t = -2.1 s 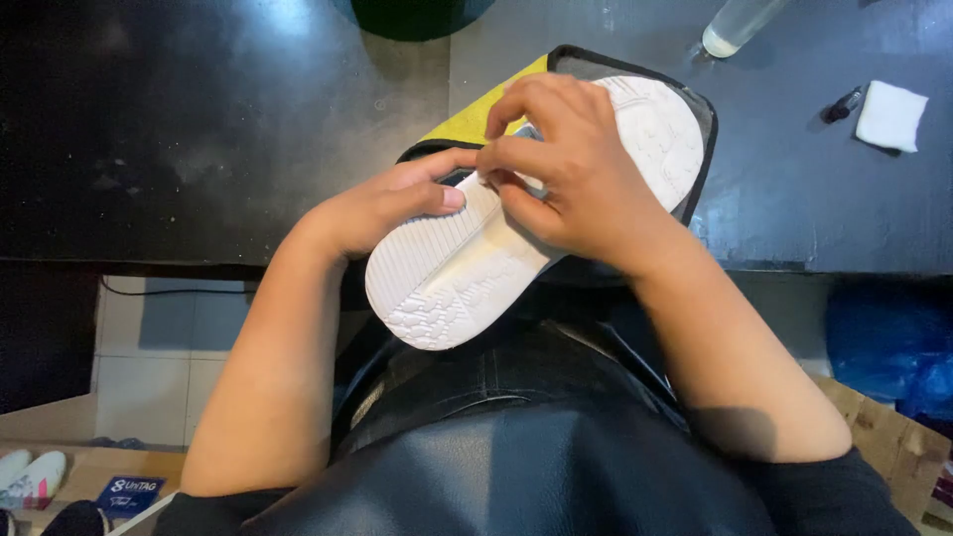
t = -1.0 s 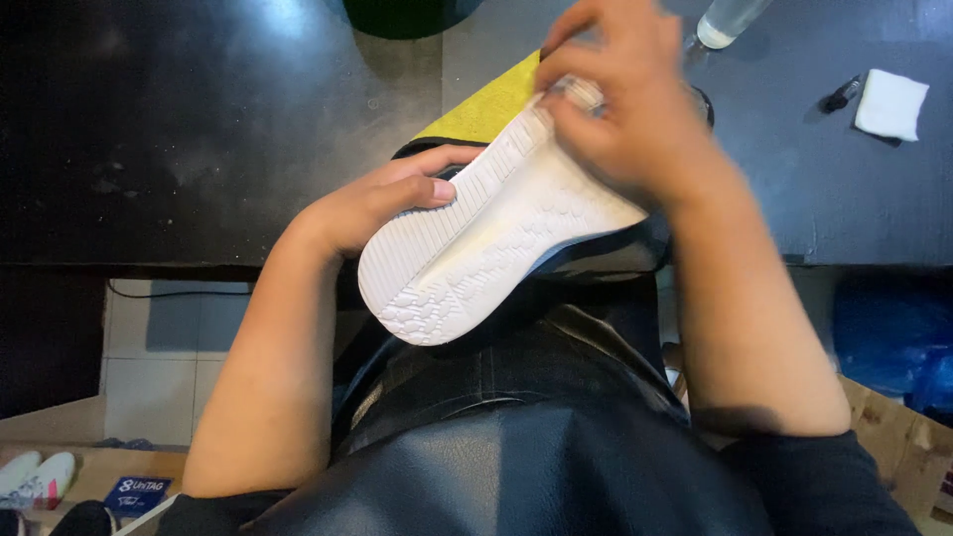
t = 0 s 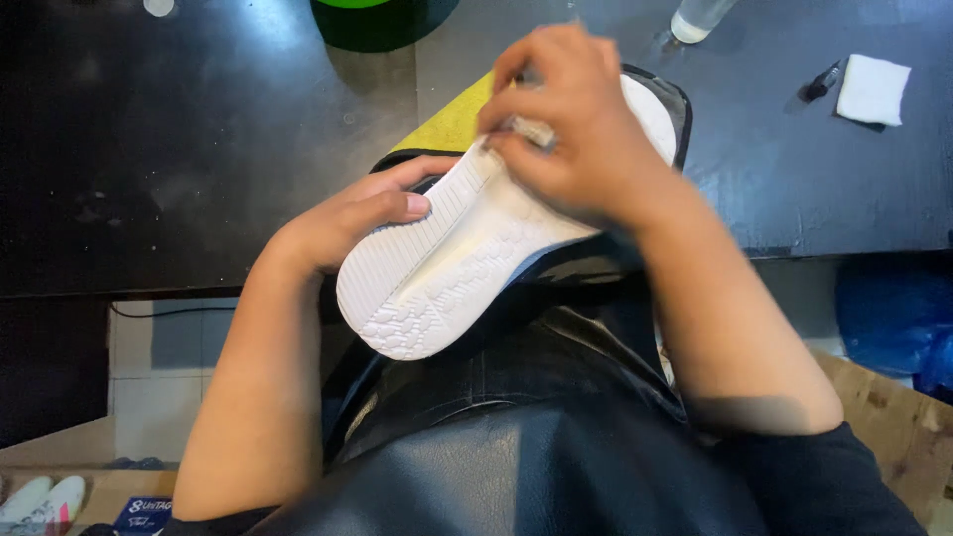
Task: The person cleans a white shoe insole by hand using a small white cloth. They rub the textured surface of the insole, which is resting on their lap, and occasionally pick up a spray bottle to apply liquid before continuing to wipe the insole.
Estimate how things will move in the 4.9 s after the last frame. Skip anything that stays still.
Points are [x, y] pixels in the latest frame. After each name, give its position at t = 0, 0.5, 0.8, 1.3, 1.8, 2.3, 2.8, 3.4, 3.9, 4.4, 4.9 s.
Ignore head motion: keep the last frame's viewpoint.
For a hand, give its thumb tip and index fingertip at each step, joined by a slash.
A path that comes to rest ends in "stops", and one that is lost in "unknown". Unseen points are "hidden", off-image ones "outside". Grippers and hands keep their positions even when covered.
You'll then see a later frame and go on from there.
small white cloth wad: [526, 132] [582, 81] [588, 84] [582, 99] [493, 178] [579, 119] [561, 129] [581, 93] [591, 102] [619, 89] [612, 100]
right hand: [494, 137]/[483, 138] [548, 83]/[543, 87] [560, 76]/[552, 76] [563, 97]/[563, 99] [497, 169]/[489, 172] [551, 113]/[548, 115] [529, 127]/[524, 123] [548, 81]/[548, 82] [563, 96]/[558, 94] [614, 83]/[610, 82] [591, 93]/[589, 94]

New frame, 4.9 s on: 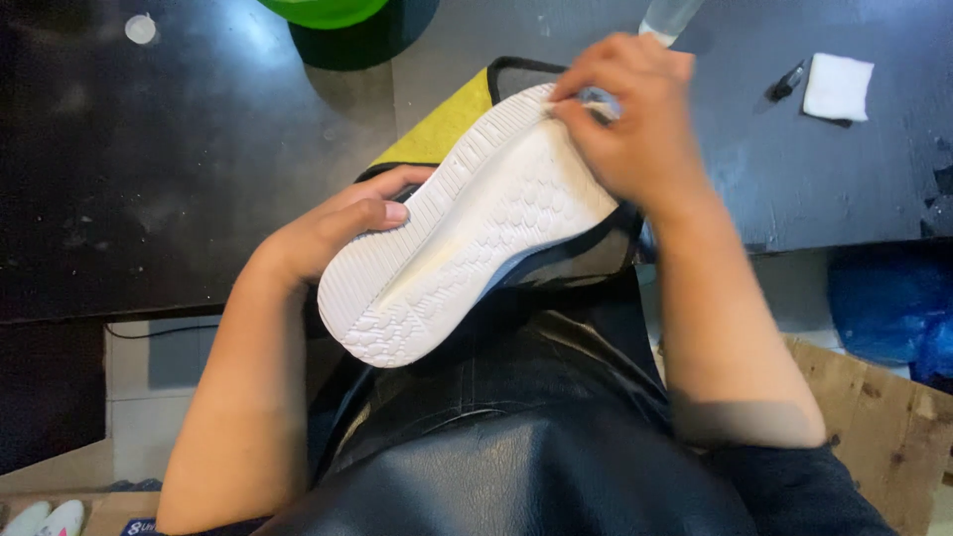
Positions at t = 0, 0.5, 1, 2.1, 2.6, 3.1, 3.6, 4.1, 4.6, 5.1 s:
small white cloth wad: [581, 106] [533, 125] [551, 117] [536, 104] [540, 100] [571, 88] [601, 90] [563, 107] [591, 91] [554, 93]
right hand: [560, 101]/[558, 101] [505, 125]/[501, 119] [523, 114]/[520, 116] [509, 98]/[501, 99] [518, 92]/[510, 97] [554, 79]/[543, 81] [593, 84]/[585, 88] [570, 94]/[567, 101] [604, 87]/[596, 90] [551, 86]/[540, 90]

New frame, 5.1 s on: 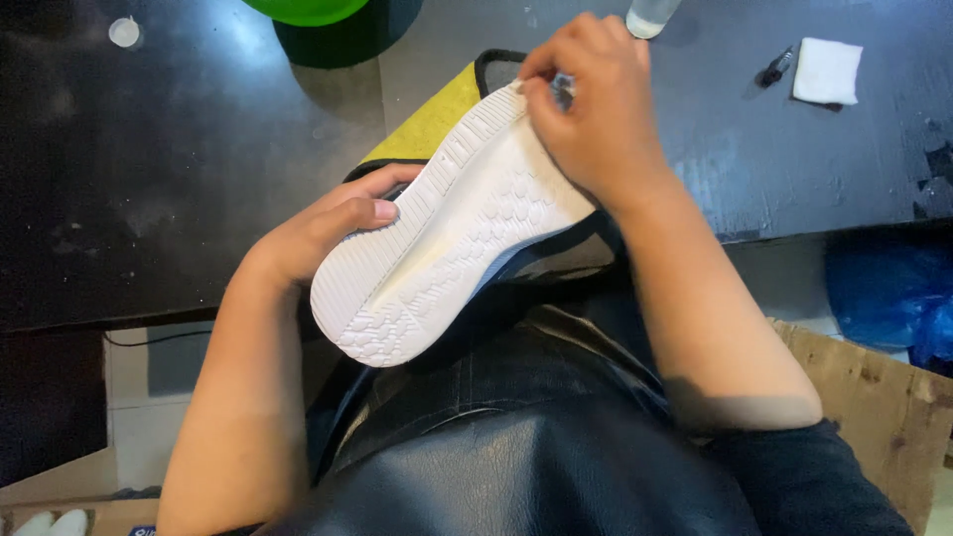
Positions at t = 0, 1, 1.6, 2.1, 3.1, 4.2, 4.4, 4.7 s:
small white cloth wad: [542, 85] [572, 99] [565, 112] [553, 95] [568, 95] [559, 112] [581, 70] [552, 98]
right hand: [538, 78]/[527, 83] [578, 93]/[567, 97] [568, 109]/[556, 115] [551, 88]/[543, 89] [575, 89]/[573, 89] [568, 104]/[558, 104] [588, 65]/[588, 69] [557, 92]/[547, 93]

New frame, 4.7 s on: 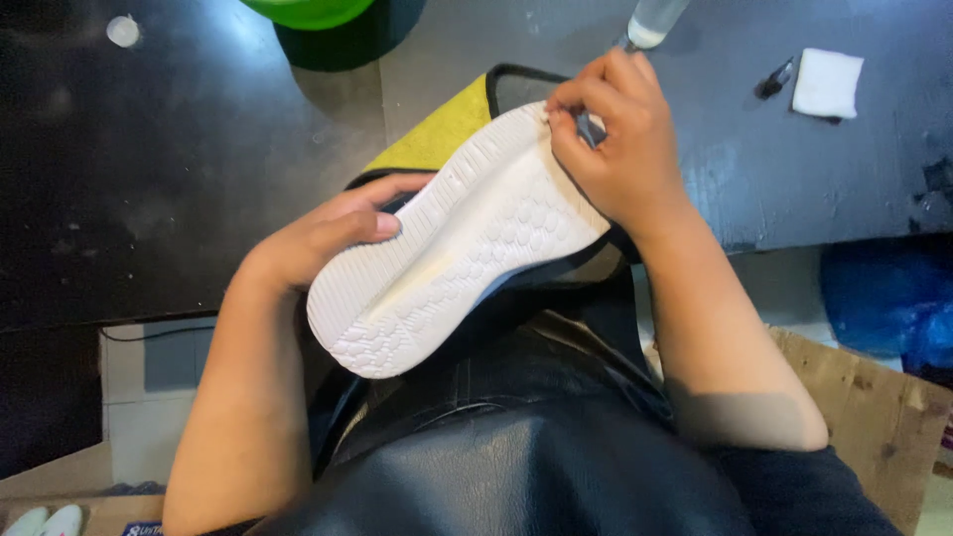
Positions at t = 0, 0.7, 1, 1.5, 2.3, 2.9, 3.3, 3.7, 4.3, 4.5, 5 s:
small white cloth wad: [555, 113] [555, 123] [547, 100] [567, 123] [535, 103] [536, 108] [553, 144] [527, 114] [533, 108] [535, 117] [535, 104]
right hand: [561, 107]/[551, 108] [563, 112]/[554, 115] [560, 94]/[551, 95] [585, 115]/[577, 116] [549, 97]/[548, 97] [547, 99]/[545, 105] [566, 133]/[559, 140] [540, 105]/[528, 108] [545, 104]/[535, 102] [540, 111]/[534, 111] [540, 97]/[542, 101]

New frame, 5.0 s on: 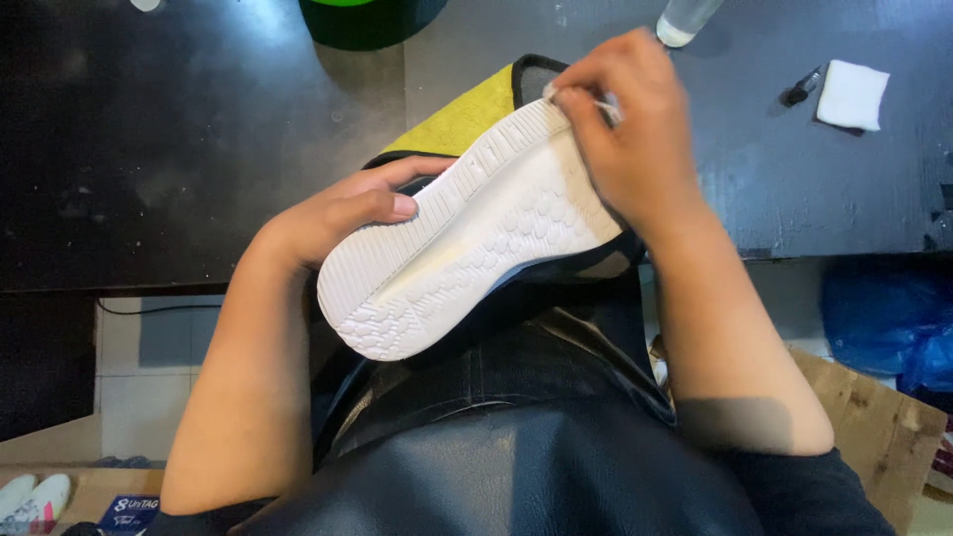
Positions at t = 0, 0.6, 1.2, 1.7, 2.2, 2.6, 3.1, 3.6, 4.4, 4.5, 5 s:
white-soled sneaker: [487, 222] [489, 236] [519, 254] [534, 281] [449, 234] [444, 205] stops
small white cloth wad: [557, 94] [590, 145] [761, 79] [595, 102] [700, 78] [578, 126] [583, 144] [575, 142] [597, 173] [593, 157] [599, 131]
left hand: [412, 208]/[462, 174] [415, 222]/[465, 181] [292, 266]/[418, 179] [265, 299]/[426, 199] [322, 233]/[416, 163] [410, 211]/[406, 78] [497, 264]/[504, 150] [536, 266]/[531, 142] [536, 259]/[528, 145] stops
right hand: [562, 86]/[564, 91] [603, 133]/[598, 141] [772, 88]/[777, 80] [706, 76]/[712, 66] [719, 71]/[722, 65] [586, 123]/[582, 124] [590, 136]/[595, 124] [587, 151]/[584, 140] [606, 176]/[611, 168] [605, 155]/[610, 154] [610, 133]/[613, 133]

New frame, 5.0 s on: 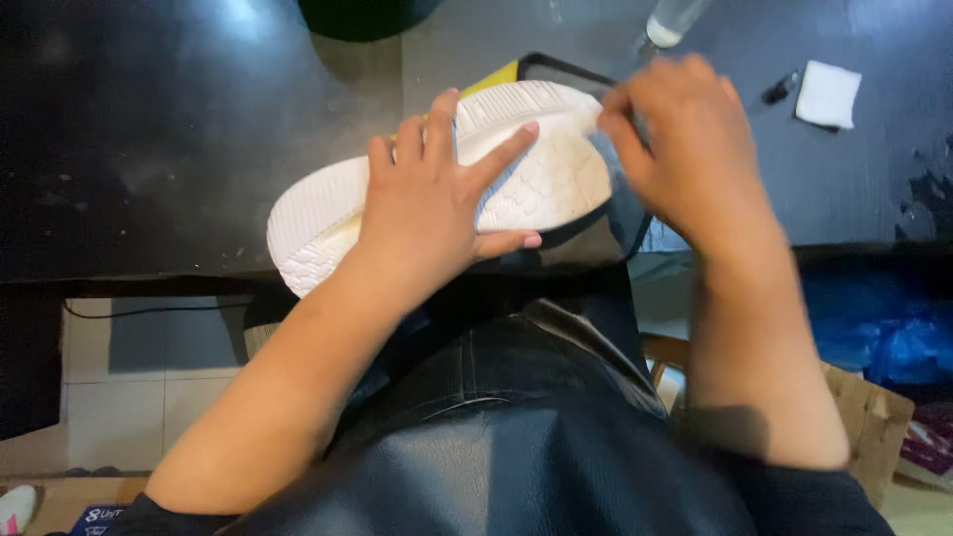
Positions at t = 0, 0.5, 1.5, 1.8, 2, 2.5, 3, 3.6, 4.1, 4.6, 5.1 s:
white-soled sneaker: [447, 186] [474, 145] [550, 94] [521, 106] [509, 103] [511, 122] [430, 175] [420, 175] stops
small white cloth wad: [599, 116] [679, 31] outside outside outside outside outside outside outside [579, 176] [581, 160]
small clear spray bottle: [677, 16] [677, 16] outside outside outside outside outside outside stops
left hand: [537, 240]/[530, 126] [547, 215]/[560, 72] [615, 172]/[644, 32] [593, 172]/[612, 44] [579, 173]/[603, 37] [573, 201]/[616, 63] [487, 255]/[518, 124] [526, 241]/[503, 123] [522, 249]/[503, 127] [524, 246]/[514, 102] [523, 247]/[518, 107]
right hand: [610, 118]/[612, 119] [693, 44]/[688, 23] outside outside outside outside outside outside outside [582, 176]/[587, 175] [587, 155]/[592, 160]

